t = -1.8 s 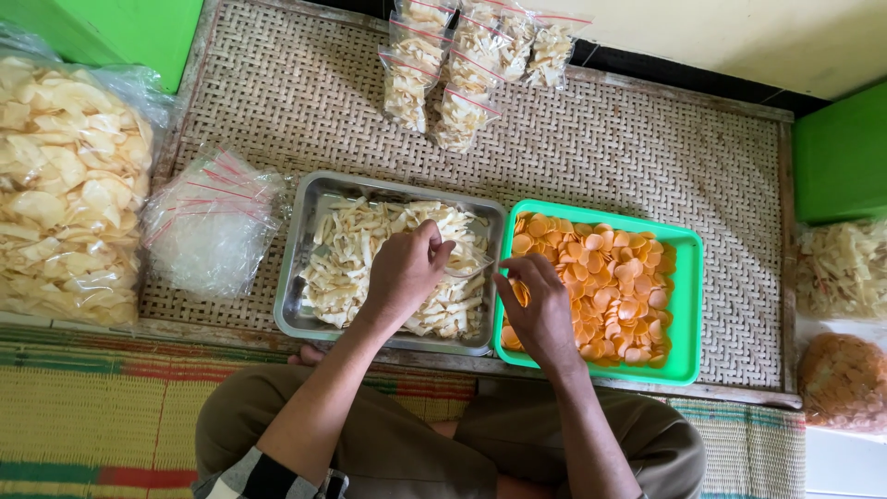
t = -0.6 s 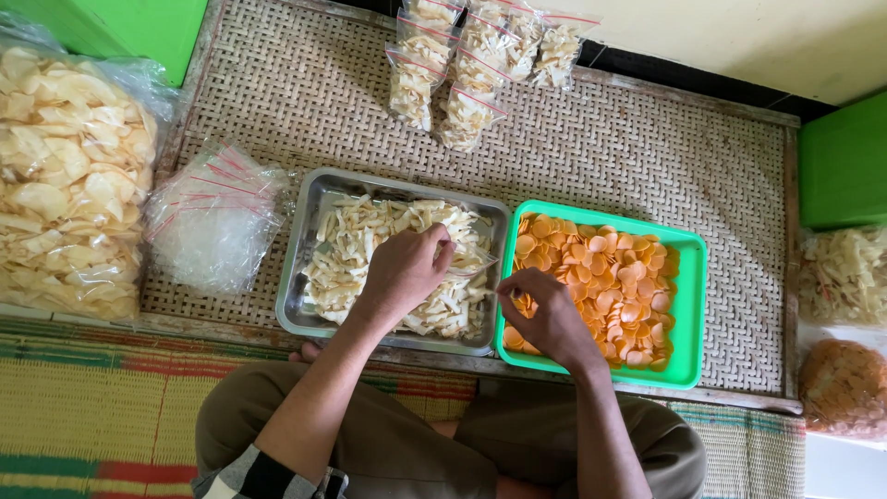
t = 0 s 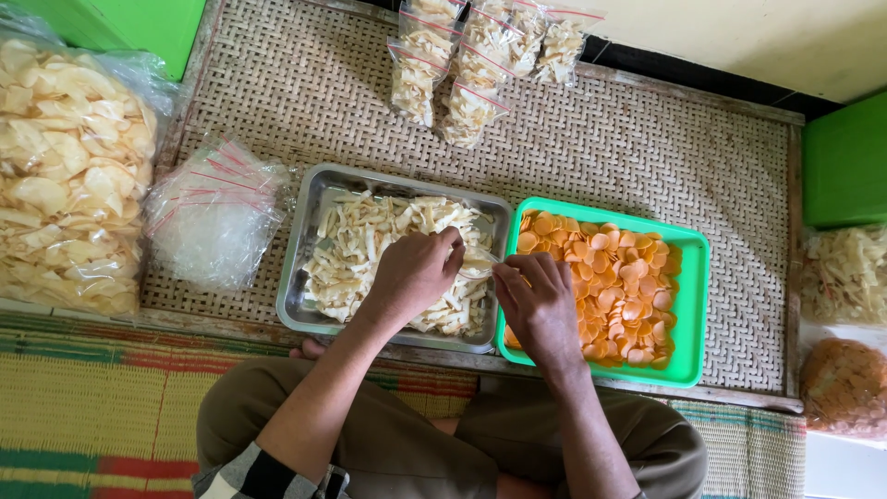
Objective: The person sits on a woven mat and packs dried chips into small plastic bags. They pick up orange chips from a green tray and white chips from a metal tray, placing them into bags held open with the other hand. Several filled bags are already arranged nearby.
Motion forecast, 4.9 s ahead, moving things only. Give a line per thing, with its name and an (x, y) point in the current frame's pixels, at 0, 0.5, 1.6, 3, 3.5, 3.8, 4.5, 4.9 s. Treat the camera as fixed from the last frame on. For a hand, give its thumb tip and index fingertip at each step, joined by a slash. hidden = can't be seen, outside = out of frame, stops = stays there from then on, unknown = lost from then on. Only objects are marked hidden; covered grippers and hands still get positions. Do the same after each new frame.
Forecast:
right hand: (499, 273)/(496, 270) (477, 277)/(478, 268) (480, 306)/(475, 299) (482, 269)/(487, 268) (479, 270)/(480, 263) (457, 289)/(473, 263) (477, 303)/(480, 290) (458, 287)/(463, 283)

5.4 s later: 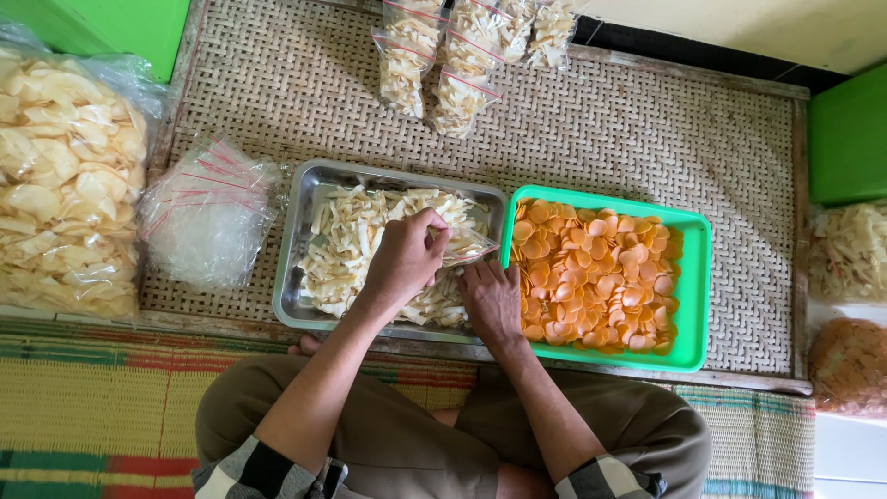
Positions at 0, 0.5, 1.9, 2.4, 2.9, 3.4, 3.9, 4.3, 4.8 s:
left hand: (446, 238)/(446, 235) (449, 238)/(449, 235) (436, 233)/(439, 233) (450, 240)/(452, 242) (453, 245)/(456, 245) (462, 255)/(462, 250) (462, 254)/(462, 255) (452, 247)/(448, 254) (453, 244)/(456, 247)
right hand: (459, 278)/(468, 276) (452, 284)/(467, 278) (475, 272)/(478, 273) (504, 254)/(506, 256) (471, 265)/(479, 257) (488, 272)/(487, 271) (490, 277)/(491, 278) (491, 273)/(491, 274) (497, 262)/(495, 255)

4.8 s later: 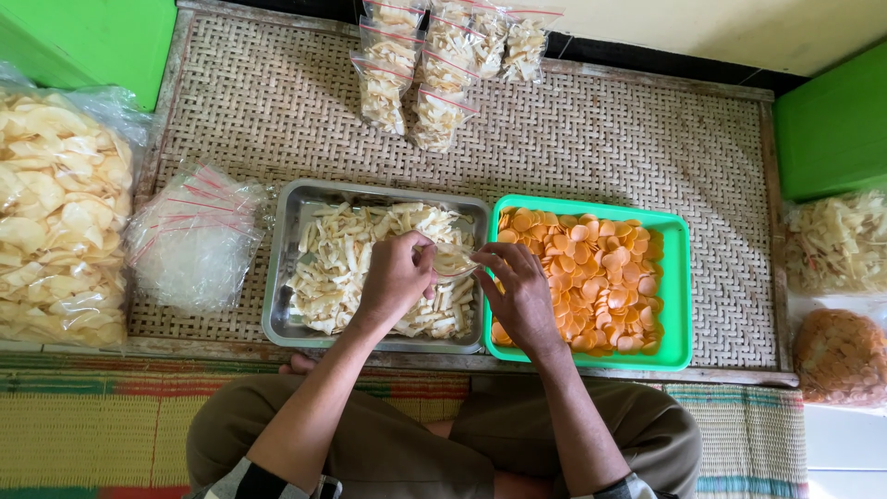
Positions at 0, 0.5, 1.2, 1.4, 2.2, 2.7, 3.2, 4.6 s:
right hand: (478, 269)/(475, 262) (445, 300)/(444, 291) (448, 306)/(447, 302) (466, 298)/(463, 295) (469, 268)/(465, 259) (455, 301)/(458, 279) (475, 282)/(465, 277) (459, 330)/(455, 318)

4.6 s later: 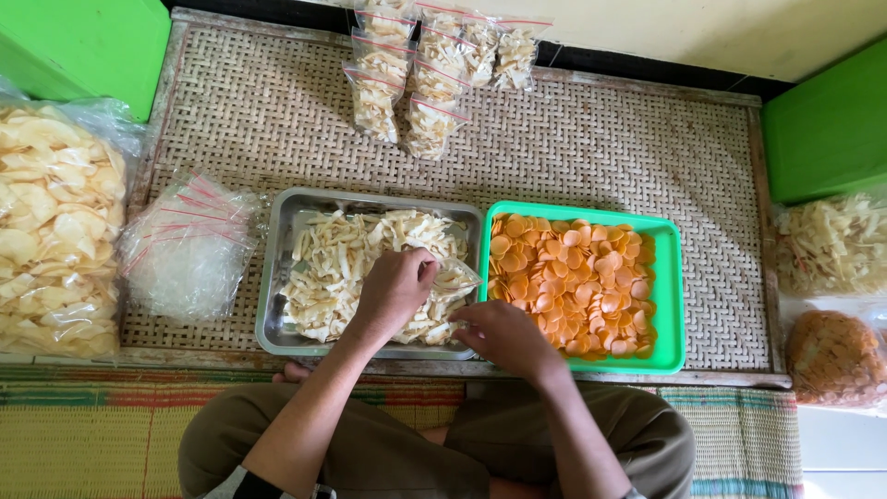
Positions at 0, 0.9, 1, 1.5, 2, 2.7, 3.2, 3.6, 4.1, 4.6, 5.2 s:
left hand: (437, 269)/(436, 276) (439, 273)/(440, 276) (439, 273)/(439, 275) (442, 272)/(441, 276) (437, 270)/(438, 275) (439, 271)/(441, 274) (441, 271)/(440, 274) (439, 270)/(437, 274) (445, 269)/(442, 275) (438, 277)/(433, 276) (435, 277)/(424, 289)
right hand: (455, 334)/(451, 322) (463, 318)/(460, 314) (470, 300)/(467, 294) (489, 297)/(481, 290) (427, 331)/(426, 320) (431, 333)/(436, 330) (474, 283)/(476, 281) (471, 288)/(472, 279) (471, 298)/(469, 300) (473, 301)/(474, 304) (472, 307)/(471, 310)

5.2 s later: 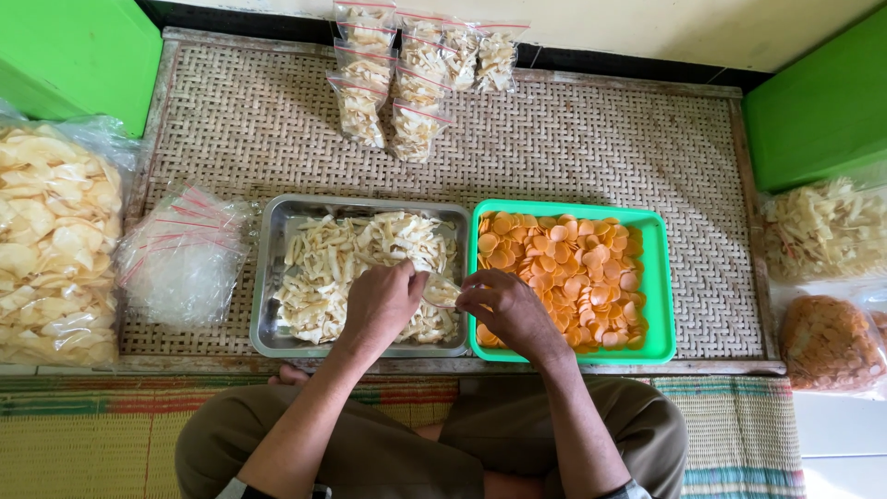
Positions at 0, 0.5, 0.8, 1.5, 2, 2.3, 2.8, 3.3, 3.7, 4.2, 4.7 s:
left hand: (425, 278)/(415, 291) (429, 288)/(425, 289) (423, 274)/(424, 279) (427, 277)/(429, 273) (427, 280)/(431, 276) (427, 281)/(430, 278) stops
right hand: (462, 306)/(461, 309) (465, 299)/(460, 296) (472, 300)/(471, 282) (453, 323)/(442, 323) (451, 332)/(452, 327) (472, 281)/(475, 280) (474, 282)/(470, 279) (436, 343)/(431, 331) (413, 335)/(416, 325) (430, 319)/(436, 327) (459, 321)/(463, 320)

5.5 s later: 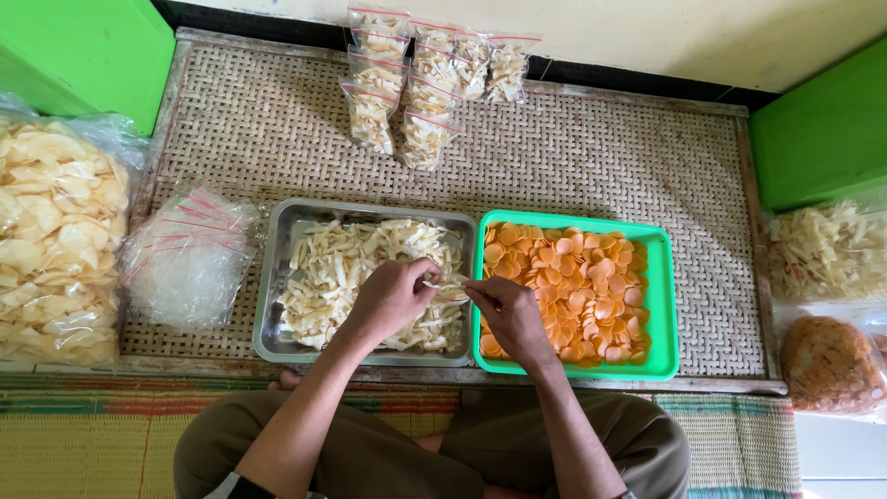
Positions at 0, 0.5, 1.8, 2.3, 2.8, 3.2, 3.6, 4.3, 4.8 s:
left hand: (433, 287)/(436, 286) (435, 282)/(437, 284) (440, 281)/(439, 286) (441, 280)/(437, 280) (434, 273)/(426, 281) (452, 281)/(433, 292) (450, 291)/(444, 283) (442, 275)/(436, 274) (442, 277)/(438, 275)
right hand: (469, 291)/(462, 284) (503, 291)/(502, 290) (467, 320)/(464, 300) (466, 306)/(462, 305) (470, 309)/(473, 310) (471, 313)/(471, 315) (476, 308)/(473, 283) (459, 330)/(457, 333) (464, 330)/(458, 337)

